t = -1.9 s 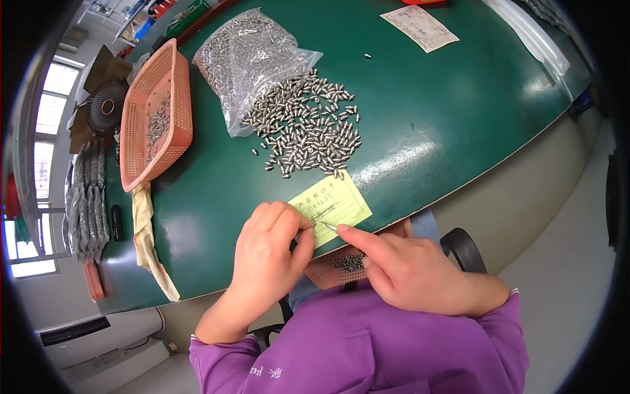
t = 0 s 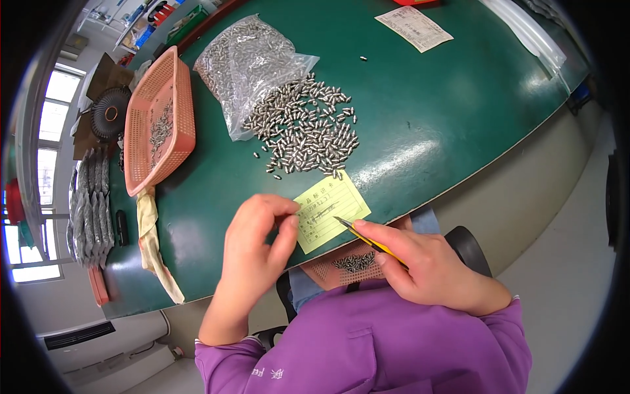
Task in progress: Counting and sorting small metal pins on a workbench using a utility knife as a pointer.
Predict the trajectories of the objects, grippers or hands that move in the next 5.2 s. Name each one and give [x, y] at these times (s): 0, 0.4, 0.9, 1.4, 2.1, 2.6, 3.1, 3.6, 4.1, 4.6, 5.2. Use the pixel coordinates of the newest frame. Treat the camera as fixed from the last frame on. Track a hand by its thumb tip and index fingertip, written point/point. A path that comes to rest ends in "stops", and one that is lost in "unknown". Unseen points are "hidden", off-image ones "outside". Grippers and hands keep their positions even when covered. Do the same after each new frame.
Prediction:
yellow utility knife: [372, 242] [367, 243] [350, 240] [346, 239] [370, 246] [363, 249] [347, 240] [359, 246] [373, 245] [349, 239] [353, 245]
small metal pin: [278, 177] [278, 177] [278, 177] [278, 177] [275, 174] [316, 225] [319, 224] hidden hidden hidden hidden
small metal pin: hidden hidden hidden hidden hidden [270, 170] [270, 170] [270, 170] [275, 173] [322, 224] hidden
left hand: [293, 217]/[290, 209] [319, 229]/[317, 225] [313, 232]/[310, 228] [312, 233]/[309, 229] [269, 181]/[269, 170] [307, 226]/[303, 222] [310, 230]/[305, 227] [319, 246]/[315, 238] [270, 182]/[265, 178] [314, 229]/[308, 228] [320, 239]/[314, 235]
right hand: [381, 257]/[359, 221] [381, 258]/[355, 226] [373, 266]/[345, 230] [369, 270]/[344, 230] [380, 262]/[356, 225] [373, 265]/[350, 228] [367, 270]/[343, 228] [372, 264]/[349, 223] [381, 259]/[360, 222] [369, 267]/[346, 228] [370, 265]/[347, 225]

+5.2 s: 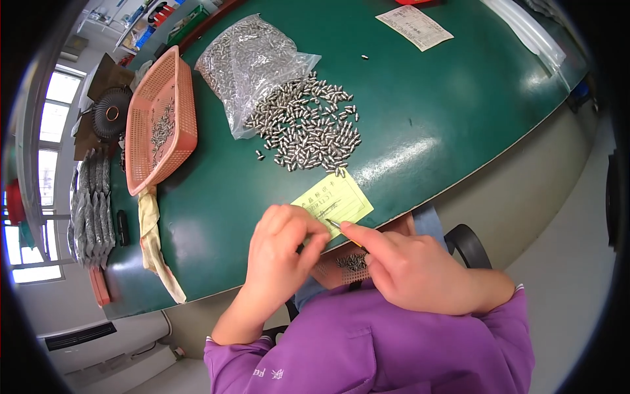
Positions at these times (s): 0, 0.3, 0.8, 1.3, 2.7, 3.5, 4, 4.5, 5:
yellow utility knife: [356, 242] [381, 236] [380, 245] [359, 244] [378, 241] [350, 238] [345, 236] [387, 230] [374, 239]
small metal pin: [261, 158] [261, 158] [266, 168] [322, 221] hidden hidden hidden hidden hidden
small metal pin: [258, 153] [258, 153] [258, 153] [258, 153] [266, 172] [323, 224] hidden hidden hidden
left hand: [323, 237]/[317, 232] [272, 181]/[267, 175] [265, 177]/[261, 173] [315, 227]/[311, 224] [262, 177]/[256, 175] [317, 228]/[311, 231] unknown
right hand: [373, 263]/[350, 222] [388, 250]/[366, 211] [384, 256]/[364, 219] [373, 257]/[345, 224] [386, 254]/[364, 220] [368, 266]/[345, 229] [375, 263]/[342, 231] [393, 242]/[372, 204] [382, 253]/[361, 217]

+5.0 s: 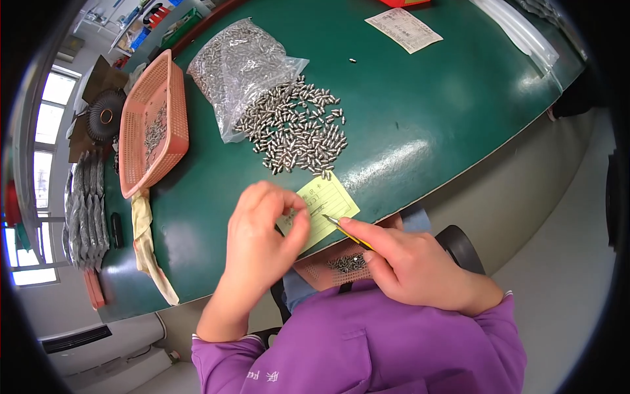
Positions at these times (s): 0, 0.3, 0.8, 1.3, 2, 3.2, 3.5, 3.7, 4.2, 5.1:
yellow utility knife: [360, 241] [340, 239] [338, 238] [371, 236] [362, 232] [372, 239] [380, 233] [379, 232] [358, 241] [344, 240]
small metal pin: [304, 209] [313, 225] [315, 225] hidden hidden hidden hidden hidden hidden hidden
small metal pin: hidden hidden hidden hidden [317, 210] [338, 253] hidden hidden hidden hidden
small metal pin: hidden hidden hidden hidden [322, 177] [322, 177] [322, 177] [311, 175] [321, 221] [319, 222]
left hand: [300, 210]/[295, 207] [306, 230]/[301, 228] [308, 231]/[303, 231] [321, 238]/[319, 228] [305, 212]/[302, 211] [326, 253]/[325, 243] [303, 189]/[300, 175] [305, 183]/[300, 176] [314, 227]/[306, 224] [312, 230]/[306, 232]
right hand: [369, 255]/[347, 220] [364, 262]/[333, 229] [366, 262]/[331, 229] [377, 250]/[355, 213] [373, 247]/[350, 212] [379, 253]/[356, 217] [386, 245]/[367, 207] [384, 244]/[365, 207] [373, 256]/[347, 223] [371, 264]/[343, 230]

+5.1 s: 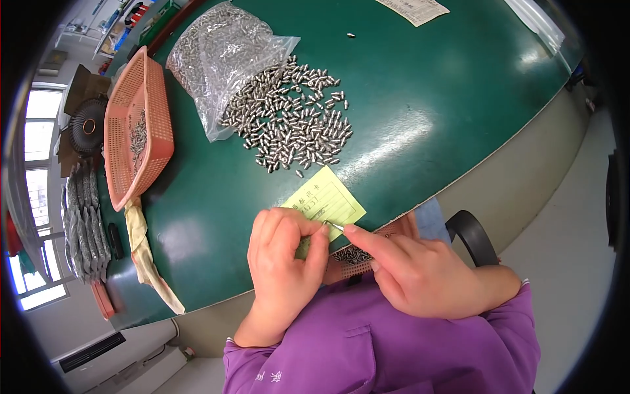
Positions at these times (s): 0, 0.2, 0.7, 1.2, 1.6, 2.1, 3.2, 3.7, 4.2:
yellow utility knife: [354, 238] [355, 238] [364, 240] [382, 238] [364, 240] [349, 237] [397, 228] [387, 233] [360, 242]
small metal pin: [326, 224] [329, 230] [339, 248] hidden hidden hidden hidden hidden hidden
small metal pin: [299, 173] [299, 173] [299, 173] [295, 177] [319, 220] [318, 222] hidden hidden hidden
right hand: [385, 262]/[354, 229] [388, 263]/[355, 230] [389, 255]/[357, 225] [391, 251]/[366, 214] [385, 255]/[354, 223] [377, 261]/[342, 229] [402, 237]/[382, 200] [395, 245]/[372, 207] [381, 257]/[347, 227]

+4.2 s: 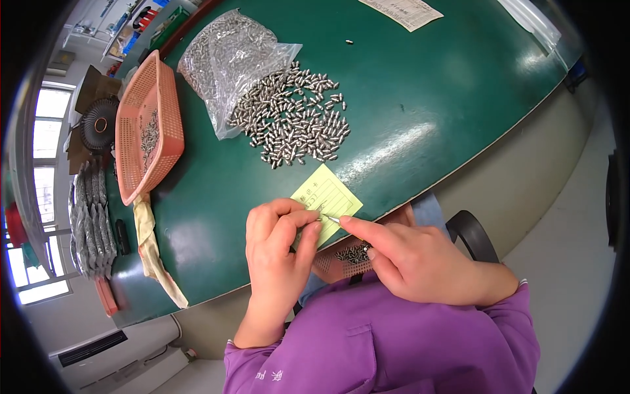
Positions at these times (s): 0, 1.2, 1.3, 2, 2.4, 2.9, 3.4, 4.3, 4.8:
yellow utility knife: [358, 236] [348, 233] [348, 233] [397, 219] [388, 227] [358, 235] [352, 232] [345, 230] [397, 174]
left hand: [311, 224]/[308, 216] [316, 227]/[311, 223] [316, 227]/[311, 223] [307, 220]/[309, 208] [295, 168]/[292, 160] [310, 228]/[311, 223] [310, 224]/[308, 218] [313, 226]/[309, 222] [321, 250]/[289, 213]
right hand: [379, 251]/[345, 220] [378, 261]/[343, 225] [376, 261]/[343, 225] [402, 234]/[378, 194] [394, 239]/[370, 202] [379, 252]/[348, 218] [378, 257]/[346, 223] [372, 260]/[346, 223] [401, 195]/[380, 149]

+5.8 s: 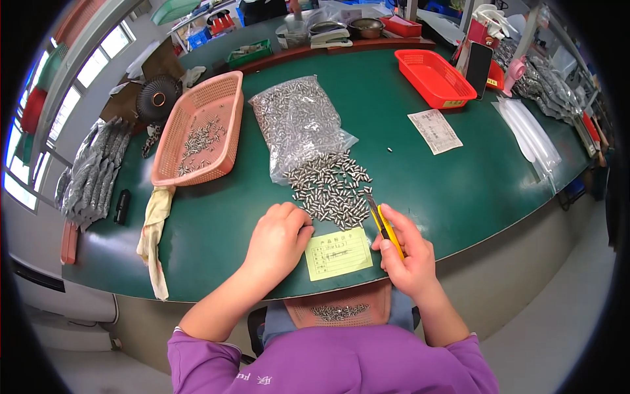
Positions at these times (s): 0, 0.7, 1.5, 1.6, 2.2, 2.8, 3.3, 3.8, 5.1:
yellow utility knife: [386, 229] [402, 255] [338, 284] [336, 285] [336, 283] [359, 294] [338, 285] [332, 285] [339, 286]
small metal pin: hidden hidden hidden hidden hidden [307, 219] [316, 272] [319, 272] hidden
left hand: [308, 230]/[303, 224] [315, 259]/[318, 253] [314, 274]/[314, 269] [315, 275]/[313, 270] [314, 278]/[315, 271] [299, 224]/[299, 218] [308, 275]/[307, 272] [312, 275]/[308, 274] [313, 276]/[311, 273]
right hand: [382, 242]/[382, 207] [399, 258]/[392, 226] [347, 304]/[335, 274] [346, 305]/[334, 275] [347, 302]/[336, 273] [357, 304]/[350, 273] [348, 305]/[336, 274] [345, 308]/[331, 278] [348, 306]/[336, 276]

